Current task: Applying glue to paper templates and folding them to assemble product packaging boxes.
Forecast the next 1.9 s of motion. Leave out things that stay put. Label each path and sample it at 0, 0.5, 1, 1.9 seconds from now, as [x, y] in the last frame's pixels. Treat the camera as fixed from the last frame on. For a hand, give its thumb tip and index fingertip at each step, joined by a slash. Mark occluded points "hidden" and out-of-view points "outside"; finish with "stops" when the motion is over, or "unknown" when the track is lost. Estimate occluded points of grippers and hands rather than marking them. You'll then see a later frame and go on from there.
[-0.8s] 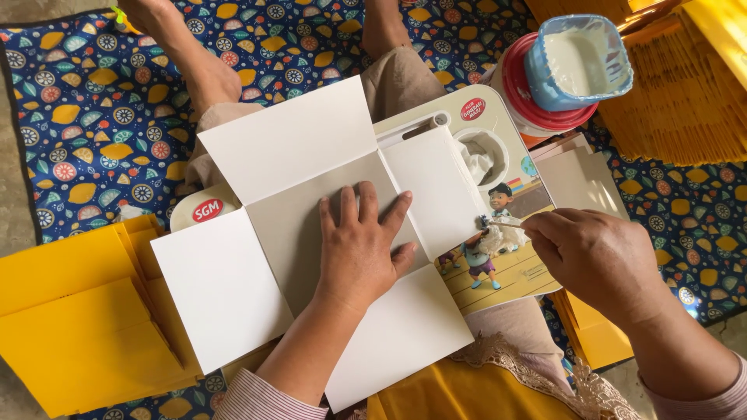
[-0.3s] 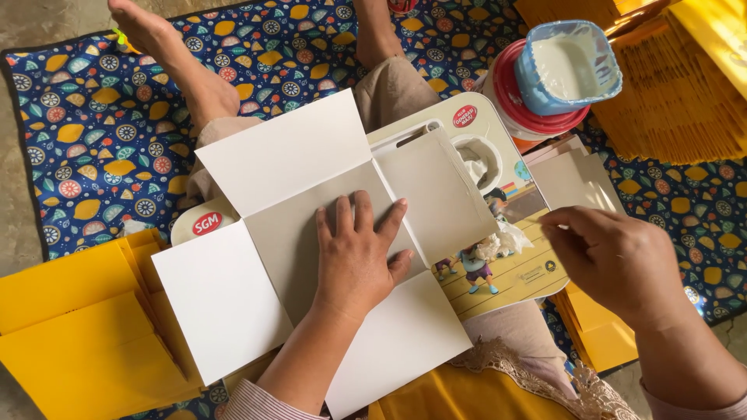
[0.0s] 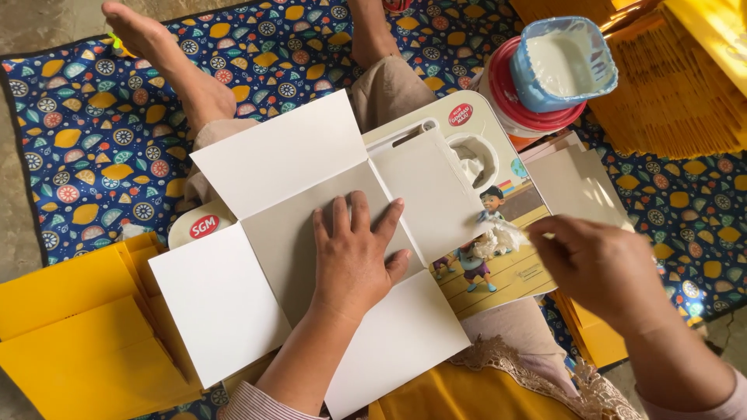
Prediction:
small thin glue brush: [505, 226] [486, 218] [461, 184] [446, 149]
right hand: [547, 238]/[538, 234] [521, 229]/[519, 227] [491, 193]/[491, 192] [475, 164]/[473, 157]

